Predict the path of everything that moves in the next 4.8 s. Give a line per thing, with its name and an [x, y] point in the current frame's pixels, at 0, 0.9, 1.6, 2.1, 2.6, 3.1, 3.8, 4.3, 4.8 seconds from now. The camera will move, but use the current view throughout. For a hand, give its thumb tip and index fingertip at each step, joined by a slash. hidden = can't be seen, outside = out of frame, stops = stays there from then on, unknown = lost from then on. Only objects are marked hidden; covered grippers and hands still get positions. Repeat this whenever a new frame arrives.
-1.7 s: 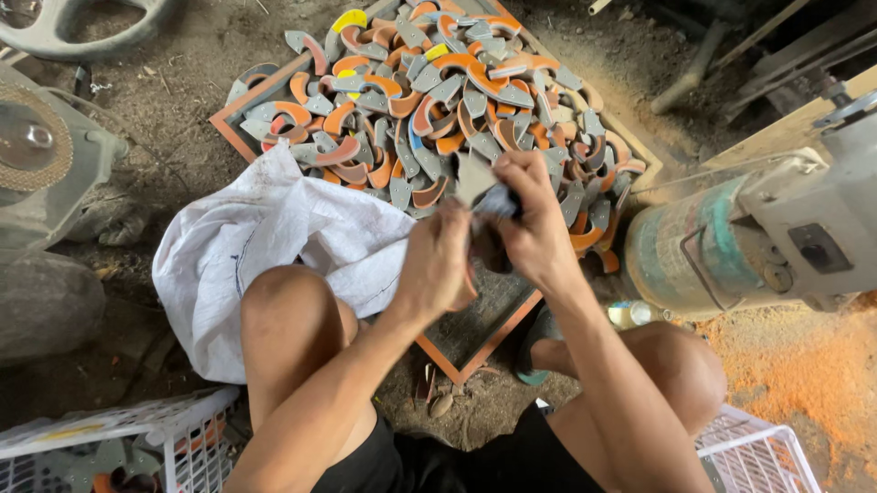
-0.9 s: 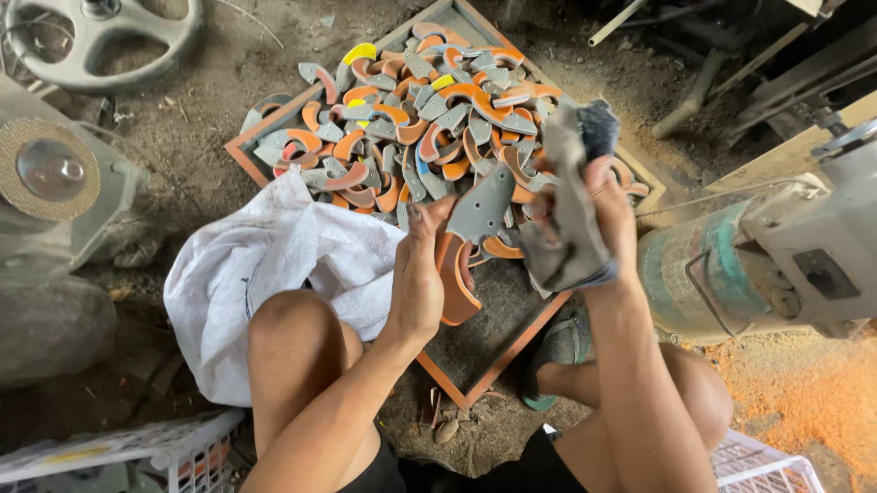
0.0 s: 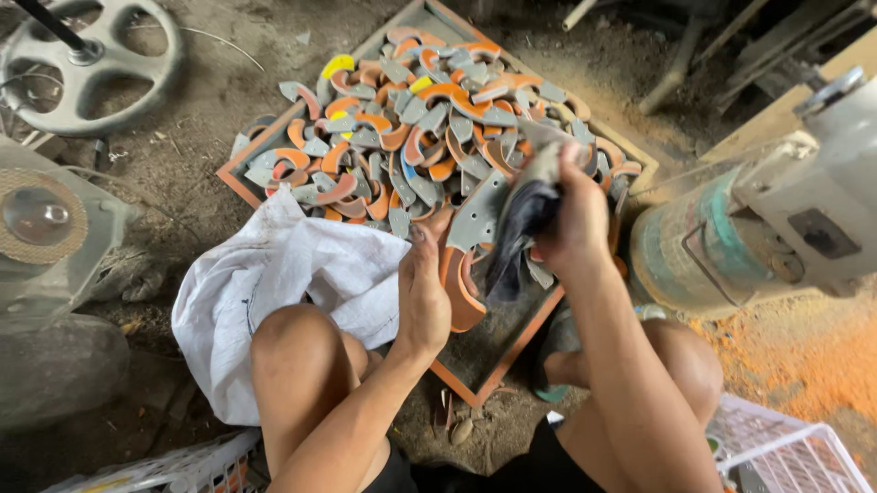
gray and blue denim rag: [526, 212] [433, 287] [508, 180] [549, 179] [404, 272] [459, 225] [470, 226] [495, 242] [508, 220]
curved orange and gray handle piece: [463, 246] [364, 198] [477, 267] [407, 224] [414, 208] [449, 253] [428, 199] [421, 213] [476, 271]
left hand: [418, 229]/[470, 220] [336, 187]/[350, 174] [467, 229]/[481, 254] [382, 195]/[422, 192] [375, 186]/[428, 187] [420, 216]/[462, 217] [402, 185]/[420, 196] [400, 180]/[409, 165] [466, 239]/[493, 241]
right hand: [573, 141]/[538, 154] [467, 276]/[444, 236] [517, 157]/[532, 161] [597, 132]/[558, 129] [437, 277]/[438, 258] [480, 228]/[490, 184] [469, 230]/[461, 211] [485, 230]/[477, 226] [510, 167]/[483, 197]

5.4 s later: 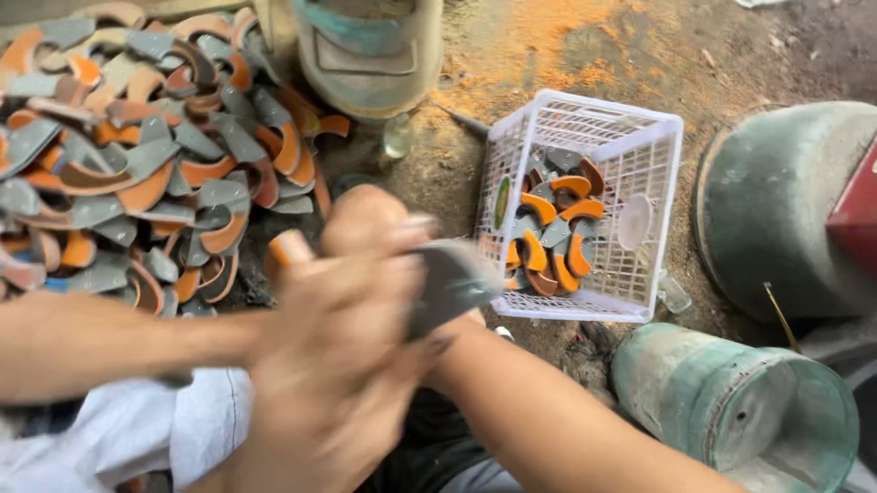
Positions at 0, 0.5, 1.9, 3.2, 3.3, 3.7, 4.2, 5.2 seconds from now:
gray and blue denim rag: hidden hidden [2, 205] outside outside [83, 454] outside outside
curved orange and gray handle piece: [397, 281] [584, 240] hidden hidden hidden hidden hidden hidden
curved orange and gray handle piece: hidden hidden [192, 277] outside outside outside outside outside
left hand: [422, 342]/[395, 266] [622, 287]/[635, 218] [225, 283]/[218, 268] outside outside outside outside outside
right hand: [47, 328]/[81, 323] [52, 420]/[69, 388] [30, 225]/outside outside [44, 482]/outside [87, 451]/[51, 451] [10, 470]/outside outside

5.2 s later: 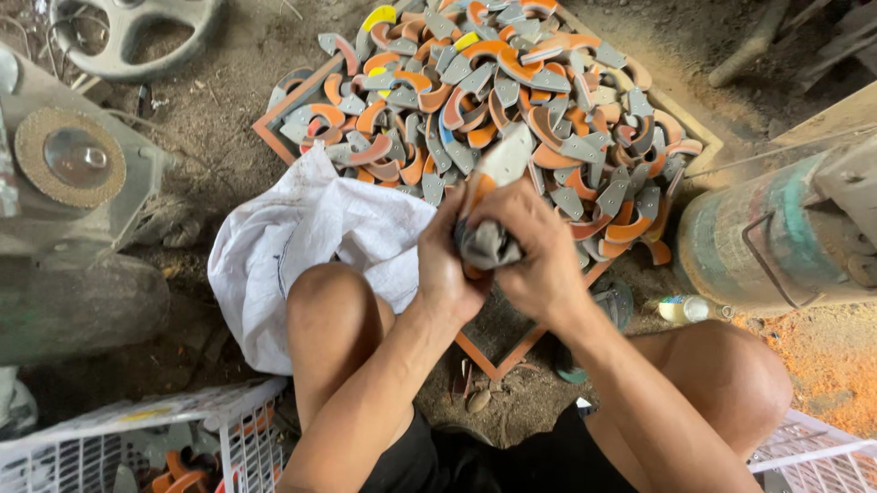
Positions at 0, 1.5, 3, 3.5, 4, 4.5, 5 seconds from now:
gray and blue denim rag: [485, 244] [480, 275] [473, 259] [546, 185] [531, 202] [559, 203] [540, 205]
curved orange and gray handle piece: [484, 189] [473, 181] [458, 185] [512, 232] [504, 264] [522, 256] [517, 269]
left hand: [454, 190]/[483, 185] [435, 175]/[468, 178] [433, 181]/[471, 178] [466, 198]/[519, 224] [487, 212]/[517, 246] [500, 211]/[544, 253] [506, 221]/[537, 255]
right hand: [505, 239]/[497, 214] [479, 261]/[476, 243] [492, 242]/[483, 223] [522, 189]/[529, 143] [503, 247]/[532, 182] [550, 174]/[554, 167] [515, 209]/[536, 166]

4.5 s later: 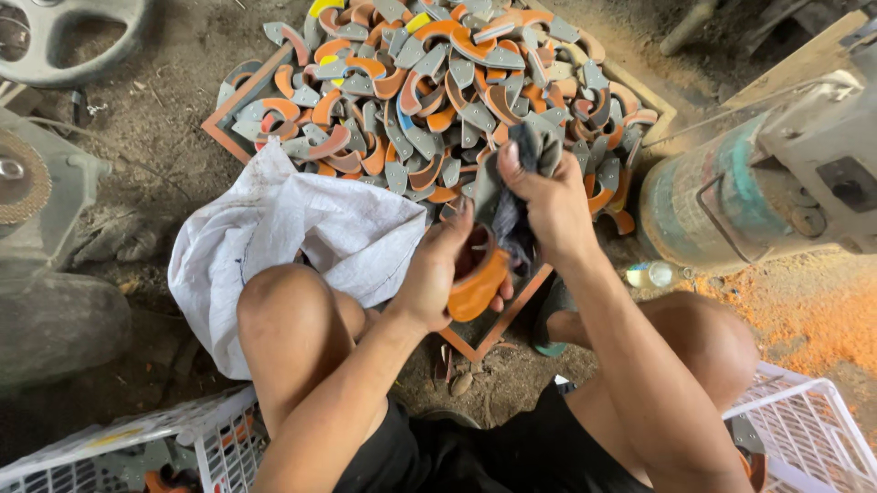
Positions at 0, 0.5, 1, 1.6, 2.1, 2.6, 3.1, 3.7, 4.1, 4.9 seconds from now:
gray and blue denim rag: [518, 192] [498, 195] [595, 160] [532, 200] [557, 168] [580, 149] [574, 151] [534, 208] [570, 251] [517, 206]
curved orange and gray handle piece: [485, 246] [483, 260] [482, 230] [494, 273] [331, 251] hidden hidden hidden hidden hidden
curved orange and gray handle piece: hidden hidden hidden hidden hidden hidden hidden [477, 183] [529, 169] [469, 169]
left hand: [458, 204]/[507, 242] [466, 214]/[501, 244] [463, 215]/[489, 216] [497, 247]/[504, 254] [331, 256]/[346, 239] [338, 227]/[338, 226] [401, 194]/[387, 186] [446, 161]/[459, 150] [450, 162]/[470, 183] [412, 148]/[462, 136]
right hand: [505, 163]/[510, 156] [474, 201]/[490, 156] [626, 95]/[581, 121] [507, 153]/[512, 139] [538, 118]/[547, 123] [613, 93]/[585, 109] [590, 93]/[569, 105] [510, 220]/[515, 170] [554, 204]/[550, 197] [486, 219]/[513, 175]

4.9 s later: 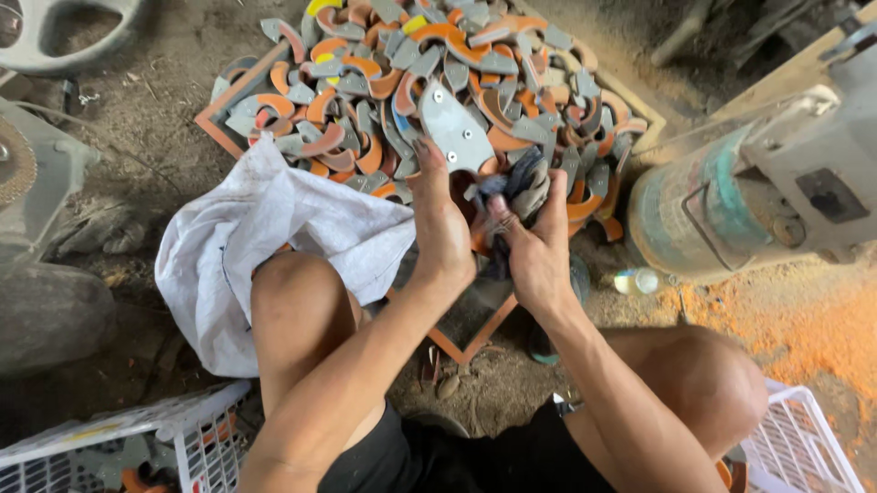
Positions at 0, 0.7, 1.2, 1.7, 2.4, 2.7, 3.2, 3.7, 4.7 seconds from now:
gray and blue denim rag: [513, 199] [564, 169] [532, 184] [596, 169] [552, 187] [523, 181] [600, 179] [526, 174] [570, 178]
curved orange and gray handle piece: [469, 162] [483, 161] [504, 240] [532, 228] [519, 248] [504, 240] [478, 206] [475, 221] [501, 200]
left hand: [416, 139]/[463, 130] [424, 133]/[483, 128] [480, 167]/[522, 177] [497, 176]/[546, 205] [501, 191]/[516, 240] [487, 181]/[528, 205] [454, 152]/[486, 172] [470, 164]/[504, 165] [480, 176]/[510, 186]
right hand: [483, 210]/[509, 169] [597, 144]/[546, 154] [518, 194]/[524, 118] [627, 118]/[571, 136] [555, 143]/[553, 135] [515, 215]/[527, 134] [659, 107]/[611, 114] [529, 186]/[545, 149] [571, 178]/[575, 130]

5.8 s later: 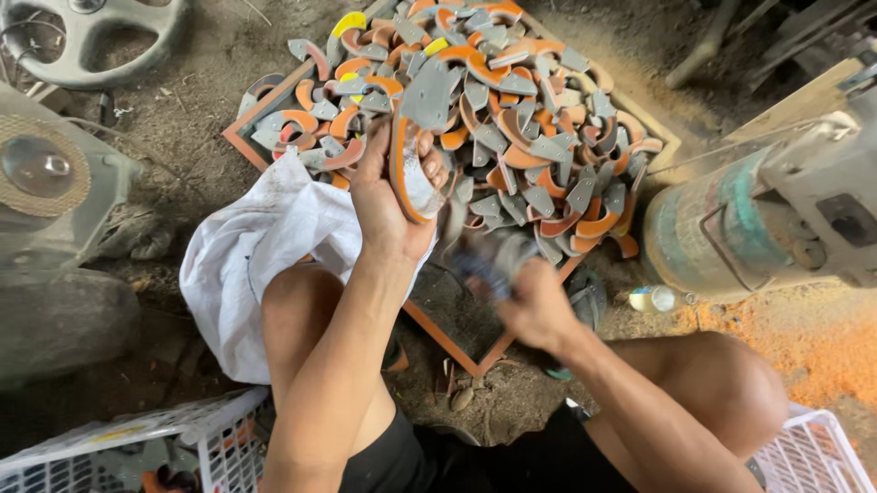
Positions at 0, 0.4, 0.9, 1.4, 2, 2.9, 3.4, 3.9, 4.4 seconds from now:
gray and blue denim rag: [493, 263] [608, 213] [630, 194] [581, 210] [571, 203] [578, 168] [671, 137] [599, 198] hidden
curved orange and gray handle piece: [414, 140] [470, 161] [566, 214] [562, 200] [312, 222] hidden hidden hidden hidden
curved orange and gray handle piece: hidden hidden hidden hidden hidden hidden [438, 187] [510, 197] [550, 235]
left hand: [388, 136]/[412, 144] [416, 146]/[468, 146] [552, 231]/[557, 243] [547, 241]/[551, 200] [322, 257]/[317, 242] [397, 186]/[414, 173] [446, 208]/[443, 185] [488, 196]/[498, 182] [536, 213]/[557, 203]
right hand: [488, 277]/[478, 250] [706, 199]/[619, 166] [601, 187]/[614, 162] [584, 198]/[576, 184] [567, 228]/[595, 218] [584, 188]/[585, 134] [691, 138]/[689, 121] [590, 206]/[610, 173] [574, 215]/[582, 220]

